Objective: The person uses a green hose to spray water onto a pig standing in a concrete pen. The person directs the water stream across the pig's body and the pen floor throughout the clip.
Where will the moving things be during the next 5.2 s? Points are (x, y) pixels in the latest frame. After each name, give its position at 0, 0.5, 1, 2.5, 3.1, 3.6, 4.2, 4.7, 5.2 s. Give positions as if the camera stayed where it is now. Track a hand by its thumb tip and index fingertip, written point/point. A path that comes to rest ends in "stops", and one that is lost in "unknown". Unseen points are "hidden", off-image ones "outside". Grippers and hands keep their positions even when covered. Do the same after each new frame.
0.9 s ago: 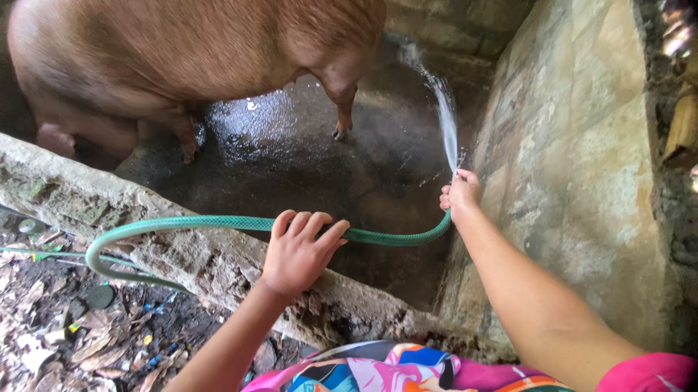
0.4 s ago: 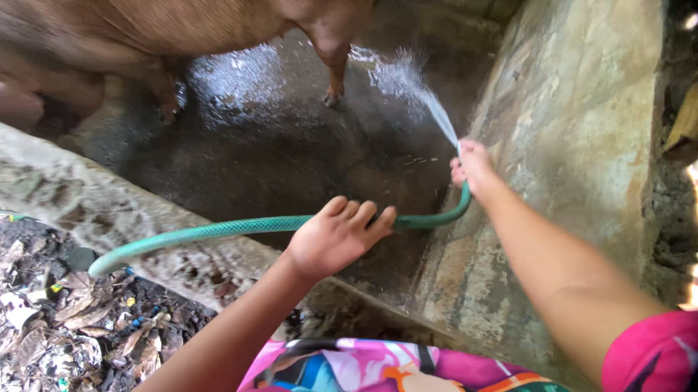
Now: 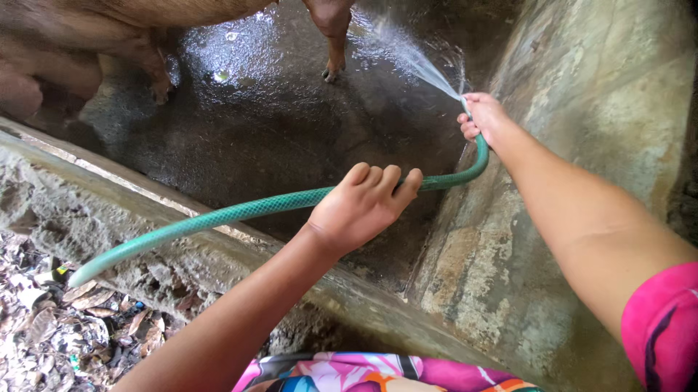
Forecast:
green garden hose: (292, 200) (292, 213) (292, 209) (296, 213) (294, 207) (292, 206) (294, 205) (297, 199) (311, 208)
left hand: (390, 196)/(413, 166) (388, 191)/(411, 164) (383, 194)/(407, 164) (386, 201)/(402, 174) (385, 201)/(398, 175) (395, 197)/(393, 179) (405, 202)/(390, 190) (411, 214)/(390, 204) (424, 226)/(402, 208)
right hand: (468, 102)/(463, 96) (464, 93)/(461, 87) (470, 91)/(468, 85) (485, 82)/(482, 76) (496, 92)/(494, 85) (485, 84)/(481, 76) (462, 111)/(456, 107) (446, 173)/(441, 176) (502, 153)/(498, 157)

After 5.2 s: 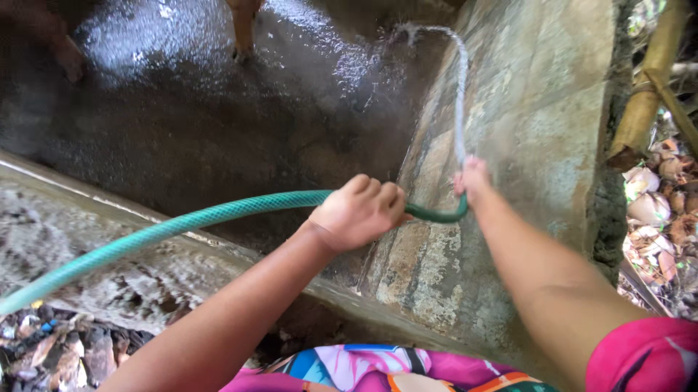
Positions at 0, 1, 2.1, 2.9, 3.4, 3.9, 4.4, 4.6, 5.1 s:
green garden hose: (290, 199) (207, 166) (213, 179) (241, 152) (246, 159) (249, 161) (245, 164) (240, 166) (228, 202)
left hand: (407, 217)/(388, 199) (325, 193)/(306, 176) (346, 197)/(358, 166) (374, 153)/(374, 126) (373, 155)/(374, 129) (371, 157)/(374, 131) (366, 160)/(367, 134) (361, 166)/(363, 139) (350, 227)/(345, 202)
right hand: (469, 157)/(465, 161) (424, 164)/(420, 163) (400, 156)/(397, 151) (419, 72)/(414, 69) (417, 64)/(412, 62) (414, 63)/(408, 60) (414, 76)/(410, 72) (412, 102)/(409, 97) (409, 195)/(407, 196)

